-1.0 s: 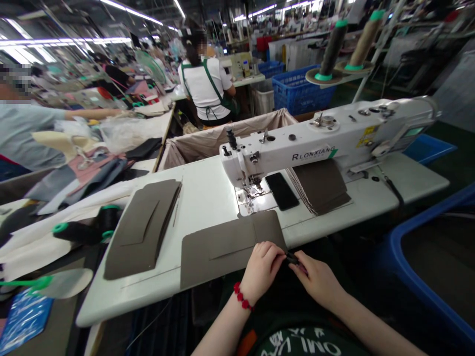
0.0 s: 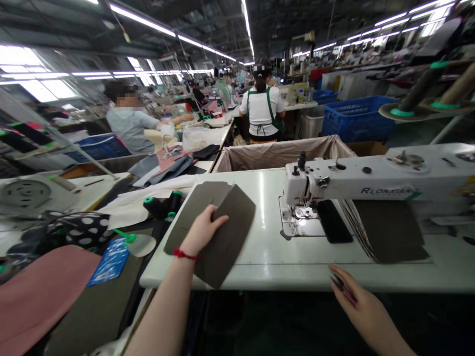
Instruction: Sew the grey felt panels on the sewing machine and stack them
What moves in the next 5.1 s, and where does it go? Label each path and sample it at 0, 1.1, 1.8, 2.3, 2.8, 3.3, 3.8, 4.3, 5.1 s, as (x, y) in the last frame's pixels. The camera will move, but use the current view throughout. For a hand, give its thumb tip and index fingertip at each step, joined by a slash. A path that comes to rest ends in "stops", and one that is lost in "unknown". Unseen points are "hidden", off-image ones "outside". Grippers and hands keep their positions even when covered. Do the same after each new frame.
grey felt panel: (225, 235) (200, 218) stops
grey felt panel: (390, 229) (388, 225) (330, 290) (277, 285) (286, 264) (286, 262) (285, 261) (284, 251) (280, 227)
thread snips: (341, 286) (384, 255) outside (298, 237) stops
left hand: (228, 218)/(222, 217) (287, 241)/(288, 224) (317, 262)/(310, 238) (268, 255)/(277, 237) (290, 243)/(292, 223) (290, 242)/(292, 222) (290, 238)/(293, 221) (287, 236)/(293, 229) (285, 236)/(293, 230)
right hand: (334, 289)/(331, 268) (380, 252)/(385, 230) outside/(314, 354) (300, 238)/(293, 223) stops

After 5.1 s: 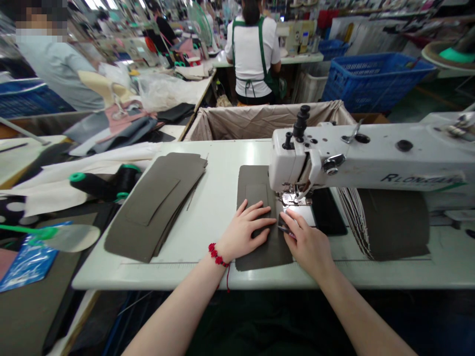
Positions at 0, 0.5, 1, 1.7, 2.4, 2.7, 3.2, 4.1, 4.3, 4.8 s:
grey felt panel: (261, 217) (259, 197) (256, 182) (255, 172) (254, 171) (254, 171) (231, 250) (250, 270) stops
thread snips: (286, 230) (286, 230) (286, 229) (286, 229) (287, 231) (286, 231) (289, 234) (350, 307) (344, 305) (333, 298)
left hand: (267, 230)/(277, 223) (267, 230)/(276, 220) (266, 227)/(274, 212) (266, 223)/(270, 203) (266, 223)/(270, 204) (267, 224)/(270, 204) (261, 228)/(250, 205) (312, 295)/(320, 289) (315, 296)/(318, 296) (317, 294)/(319, 296)
right hand: (288, 232)/(282, 214) (289, 231)/(282, 214) (288, 231)/(283, 215) (288, 232)/(282, 216) (289, 232)/(283, 216) (289, 232)/(283, 217) (293, 236)/(285, 222) (347, 310)/(341, 305) (343, 311)/(339, 305) (336, 308)/(335, 309)

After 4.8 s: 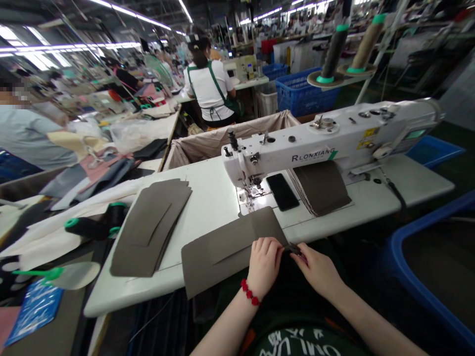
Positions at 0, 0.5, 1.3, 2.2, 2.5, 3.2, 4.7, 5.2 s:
grey felt panel: (232, 249) (232, 250) (236, 251) (150, 227) (137, 229) (146, 227) (168, 192) hidden
stack of grey felt panels: (152, 228) (152, 228) (152, 228) (155, 231) (143, 232) (151, 230) (174, 194) hidden
thread snips: (294, 250) (294, 246) (290, 248) (192, 215) hidden hidden hidden hidden
left hand: (280, 250)/(282, 251) (279, 249)/(281, 251) (233, 246)/(220, 229) (140, 213)/(132, 224) (135, 211)/(134, 225) unknown
right hand: (296, 255)/(297, 258) (296, 249)/(299, 255) (287, 248)/(282, 231) (186, 219)/(188, 225) (154, 216)/(160, 214) (166, 217)/(172, 218) unknown

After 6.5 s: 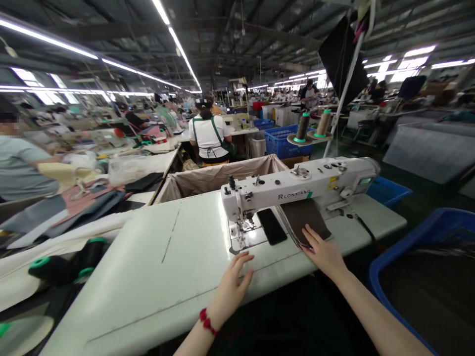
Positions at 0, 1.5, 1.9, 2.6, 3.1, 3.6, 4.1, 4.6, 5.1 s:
grey felt panel: (307, 221) (243, 295) (244, 297) (244, 295) (244, 296) (245, 286) (242, 274) (235, 253) (230, 236)
thread snips: (308, 248) (245, 246) stops
left hand: (251, 270)/(254, 259) (237, 263)/(239, 240) (238, 264)/(240, 240) (239, 263)/(241, 240) (239, 262)/(241, 239) (234, 257)/(240, 246) (233, 256)/(240, 246) stops
right hand: (307, 244)/(304, 229) (249, 246)/(242, 236) stops

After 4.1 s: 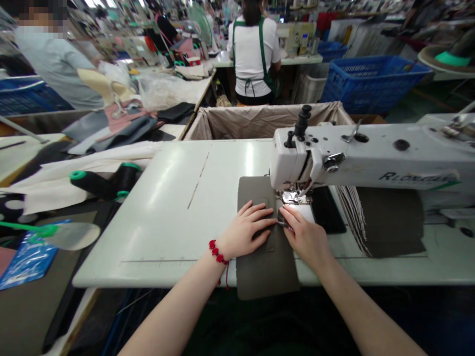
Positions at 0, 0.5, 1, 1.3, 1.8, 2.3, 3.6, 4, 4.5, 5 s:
grey felt panel: (265, 236) (261, 214) (259, 195) (257, 186) (257, 172) hidden (231, 225) (236, 248) (239, 254) (239, 257)
thread snips: (285, 225) (284, 224) (284, 224) (284, 225) (286, 226) (285, 225) (285, 226) (333, 283) (335, 310) (320, 297)
left hand: (268, 232)/(279, 223) (267, 229)/(279, 222) (266, 227)/(278, 218) (266, 224)/(276, 215) (268, 221)/(273, 202) unknown
right hand: (288, 225)/(281, 209) (288, 225)/(281, 210) (289, 225)/(281, 209) (288, 226)/(281, 209) (289, 226)/(281, 211) (288, 225)/(281, 210) (293, 229)/(284, 216) (327, 283)/(324, 283) (329, 314)/(327, 313) (322, 305)/(322, 308)

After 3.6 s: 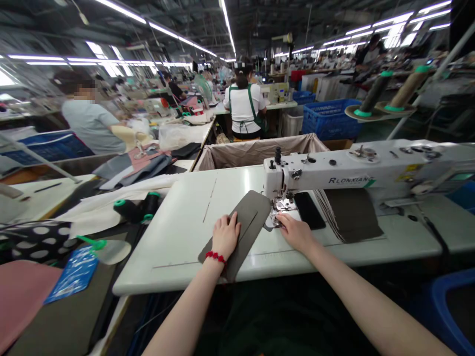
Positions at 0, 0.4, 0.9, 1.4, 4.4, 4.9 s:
grey felt panel: (237, 233) (244, 251) (246, 254) (247, 254) (188, 223) (188, 223)
thread snips: (279, 225) (315, 259) (320, 280) (310, 274) hidden hidden
left hand: (237, 224)/(235, 216) (233, 245)/(246, 233) (298, 271)/(301, 260) (301, 264)/(300, 266) outside outside
right hand: (285, 227)/(277, 219) (310, 258)/(310, 261) (316, 282)/(316, 285) (312, 279)/(312, 283) unknown

